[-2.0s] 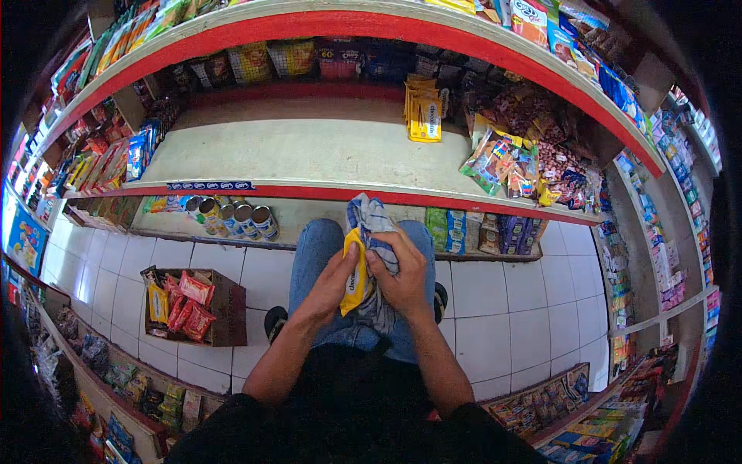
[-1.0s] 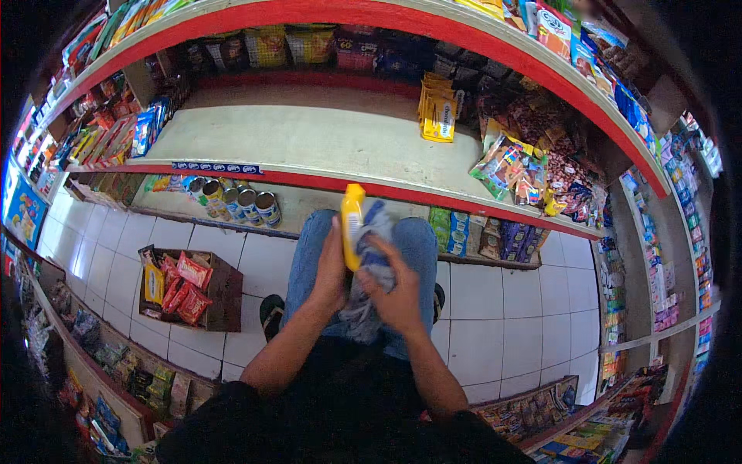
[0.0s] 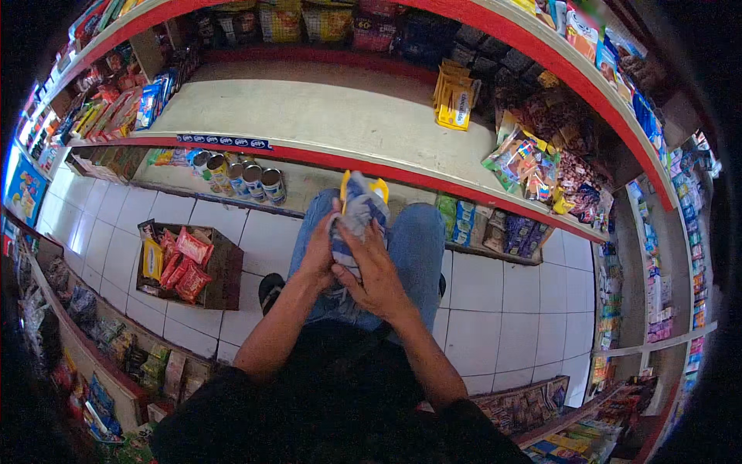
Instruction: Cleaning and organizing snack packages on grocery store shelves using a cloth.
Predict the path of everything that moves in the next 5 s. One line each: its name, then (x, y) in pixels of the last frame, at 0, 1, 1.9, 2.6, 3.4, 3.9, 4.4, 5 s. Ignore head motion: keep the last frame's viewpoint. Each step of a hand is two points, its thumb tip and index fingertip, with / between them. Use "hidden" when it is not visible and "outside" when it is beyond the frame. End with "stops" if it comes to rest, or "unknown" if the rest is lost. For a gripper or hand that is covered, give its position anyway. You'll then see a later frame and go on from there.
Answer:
blue and white striped cloth: (357, 232) (411, 244) (410, 240) (406, 243) (430, 250) (434, 248) (419, 245) (404, 230)
yellow Chocolatos pack: (362, 203) (448, 120) (464, 115) stops
yellow Chocolatos pack: (152, 259) (152, 259) (152, 259) (152, 259) (149, 253) (160, 247) (243, 234) (375, 254)
left hand: (335, 204)/(361, 202) (431, 116)/(427, 113) (449, 115)/(433, 101) (440, 104)/(419, 96) (155, 242)/(145, 242) (167, 252)/(145, 249) (222, 226)/(233, 217) (371, 222)/(391, 227)
right hand: (338, 263)/(347, 220) (435, 230)/(428, 220) (423, 228)/(419, 216) (421, 227)/(416, 216) (467, 221)/(449, 215) (457, 223)/(437, 220) (457, 219)/(438, 209) (389, 233)/(405, 197)

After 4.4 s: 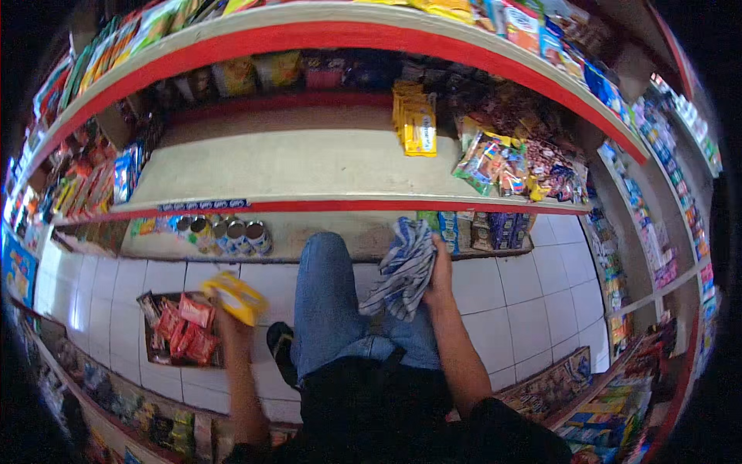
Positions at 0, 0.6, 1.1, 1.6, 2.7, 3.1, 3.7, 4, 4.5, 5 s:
blue and white striped cloth: (403, 269) (385, 263) (383, 272) (385, 267) (388, 268) (410, 231) (400, 240) (363, 267) (388, 291) (367, 276)
yellow Chocolatos pack: (235, 297) (369, 291) (364, 288) (361, 277) (375, 230) (391, 259) (386, 260) (341, 236) (365, 238) (349, 240)
left hand: (214, 294)/(222, 283) (352, 262)/(372, 260) (351, 264)/(367, 262) (342, 255)/(364, 255) (348, 227)/(358, 203) (374, 240)/(382, 221) (363, 238)/(370, 215) (323, 234)/(342, 224) (326, 226)/(332, 201) (323, 237)/(360, 229)
right hand: (433, 235)/(412, 231) (371, 270)/(378, 232) (365, 274)/(371, 235) (371, 274)/(382, 242) (374, 278)/(389, 240) (403, 230)/(422, 199) (396, 233)/(406, 200) (359, 291)/(360, 251) (390, 258)/(393, 231) (355, 292)/(356, 253)

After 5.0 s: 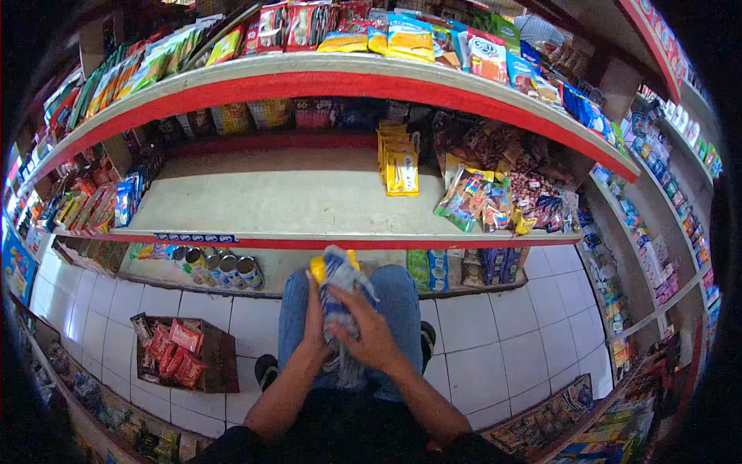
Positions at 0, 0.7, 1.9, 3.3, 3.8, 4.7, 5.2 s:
blue and white striped cloth: (344, 311) (338, 299) (397, 313) (384, 312) (380, 323) (394, 305) (414, 298)
yellow Chocolatos pack: (329, 276) (354, 271) (379, 273) (405, 180) stops
left hand: (307, 273)/(343, 266) (316, 280)/(342, 273) (354, 273)/(362, 261) (397, 199)/(394, 155) (358, 190)/(333, 152) (163, 363)/(153, 357) (189, 339)/(166, 333)
right hand: (332, 325)/(334, 288) (331, 326)/(333, 278) (395, 277)/(411, 257) (391, 295)/(402, 283) (394, 296)/(406, 289) (402, 268)/(396, 272) (424, 263)/(417, 262)

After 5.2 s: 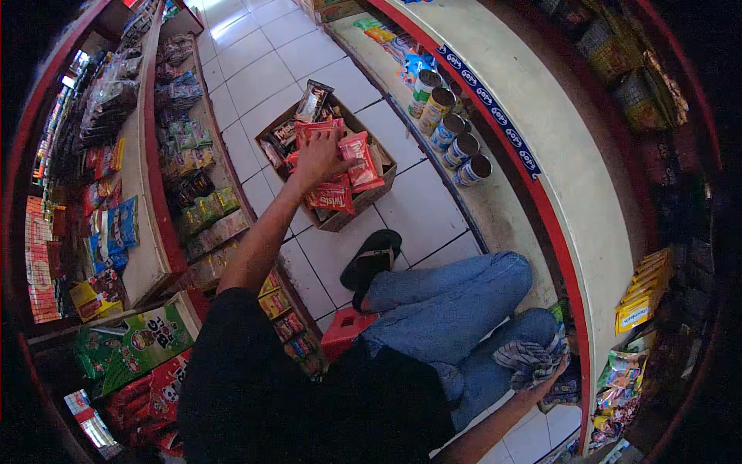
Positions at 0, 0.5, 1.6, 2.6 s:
red Twister pack: (361, 161) (361, 161) (370, 133) (423, 202)
left hand: (354, 159)/(334, 127) (362, 165)/(339, 124) (377, 126)/(364, 119) (401, 172)/(435, 176)

